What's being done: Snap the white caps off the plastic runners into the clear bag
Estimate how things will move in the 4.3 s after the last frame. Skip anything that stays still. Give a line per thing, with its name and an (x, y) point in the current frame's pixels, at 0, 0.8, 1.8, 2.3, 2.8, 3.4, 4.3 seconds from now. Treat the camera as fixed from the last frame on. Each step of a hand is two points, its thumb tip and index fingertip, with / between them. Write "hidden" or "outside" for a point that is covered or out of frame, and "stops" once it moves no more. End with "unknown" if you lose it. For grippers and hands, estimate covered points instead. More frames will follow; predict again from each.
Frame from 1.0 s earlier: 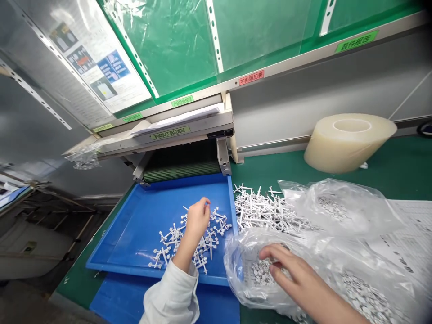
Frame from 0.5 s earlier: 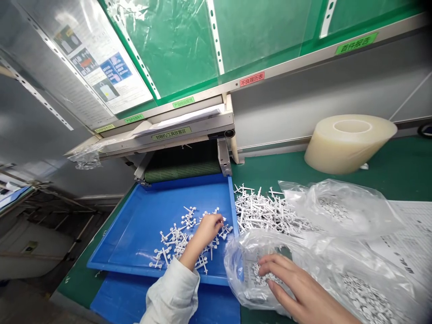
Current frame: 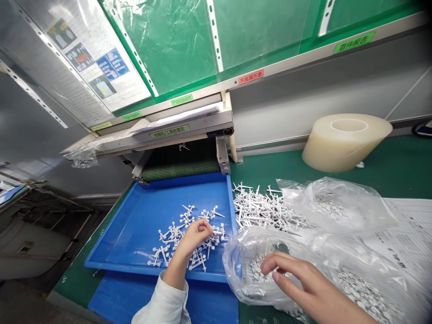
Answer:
white plastic runner with caps: (208, 230) (224, 248) (269, 307) (269, 300) (257, 280) (264, 289) (247, 269)
left hand: (213, 224)/(212, 230) (226, 249)/(226, 251) (273, 307)/(283, 308) (269, 298)/(278, 301) (256, 278)/(267, 285) (250, 276)/(261, 270) (246, 271)/(247, 274)
right hand: (270, 269)/(264, 279) (272, 264)/(268, 277) (277, 268)/(281, 294) (274, 276)/(284, 293) (269, 289)/(272, 307) (268, 276)/(284, 309) (262, 262)/(250, 261)

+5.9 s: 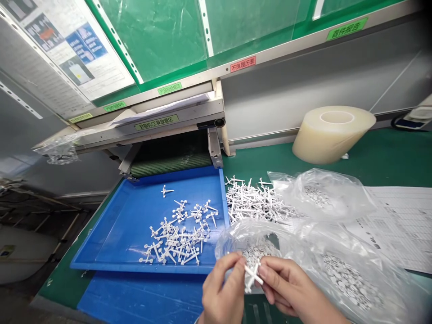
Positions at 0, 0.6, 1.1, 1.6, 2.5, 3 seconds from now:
left hand: (236, 269)/(245, 264) (233, 187)/(231, 188) (197, 185)/(200, 184) (172, 192)/(169, 189) (173, 187)/(169, 184) (163, 191)/(164, 192)

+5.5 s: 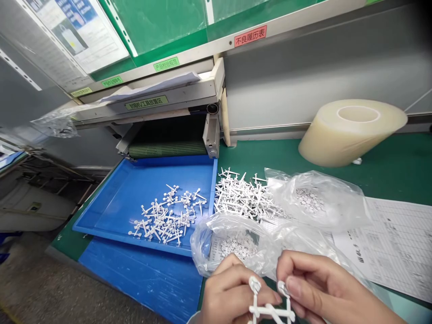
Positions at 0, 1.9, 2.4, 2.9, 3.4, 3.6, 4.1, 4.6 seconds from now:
white plastic runner with caps: (271, 311) (236, 262) (235, 258) (233, 255) (244, 251) (248, 260) (272, 291) (264, 289)
small white cap: hidden (343, 224) (347, 222) (329, 194) hidden hidden hidden hidden
left hand: (279, 316)/(281, 307) (229, 254)/(240, 252) unknown
right hand: (276, 278)/(285, 298) (340, 221)/(327, 223) (344, 217)/(327, 222) (326, 189)/(327, 202) (301, 195)/(299, 196) (295, 194)/(293, 195) (280, 258)/(271, 263) (269, 269)/(276, 283)

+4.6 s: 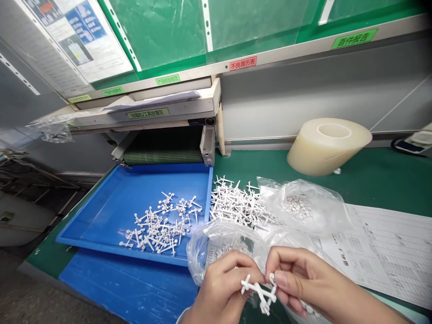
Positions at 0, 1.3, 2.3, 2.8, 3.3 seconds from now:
white plastic runner with caps: (260, 291) (253, 279) (266, 274) hidden hidden
left hand: (256, 282)/(270, 287) (243, 273)/(252, 263) (251, 270)/(259, 265) (222, 198)/(227, 204) (262, 232)/(267, 224)
right hand: (264, 269)/(270, 284) (253, 273)/(259, 307) unknown

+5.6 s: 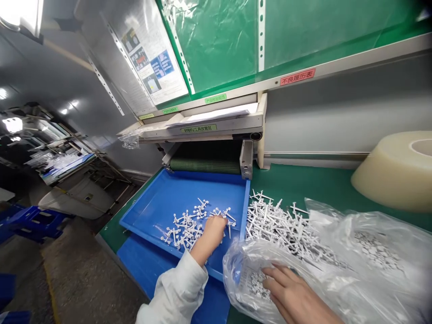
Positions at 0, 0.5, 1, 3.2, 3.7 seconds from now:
white plastic runner with caps: hidden (278, 287) (294, 311) (292, 297) (292, 289)
left hand: (232, 223)/(230, 219) (263, 268)/(279, 272) (308, 318)/outside (274, 286)/(290, 287) (283, 290)/(294, 296)
right hand: (276, 290)/(263, 294) (291, 257)/(279, 261) (315, 277)/(301, 293) (326, 299)/outside (363, 233)/(363, 239)

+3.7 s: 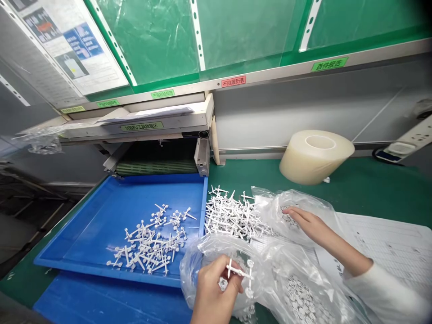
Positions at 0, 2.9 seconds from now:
white plastic runner with caps: (161, 143) (159, 199)
left hand: (233, 277)/(241, 279) (177, 199)/(176, 197)
right hand: (285, 208)/(285, 213) (254, 266)/(275, 289)

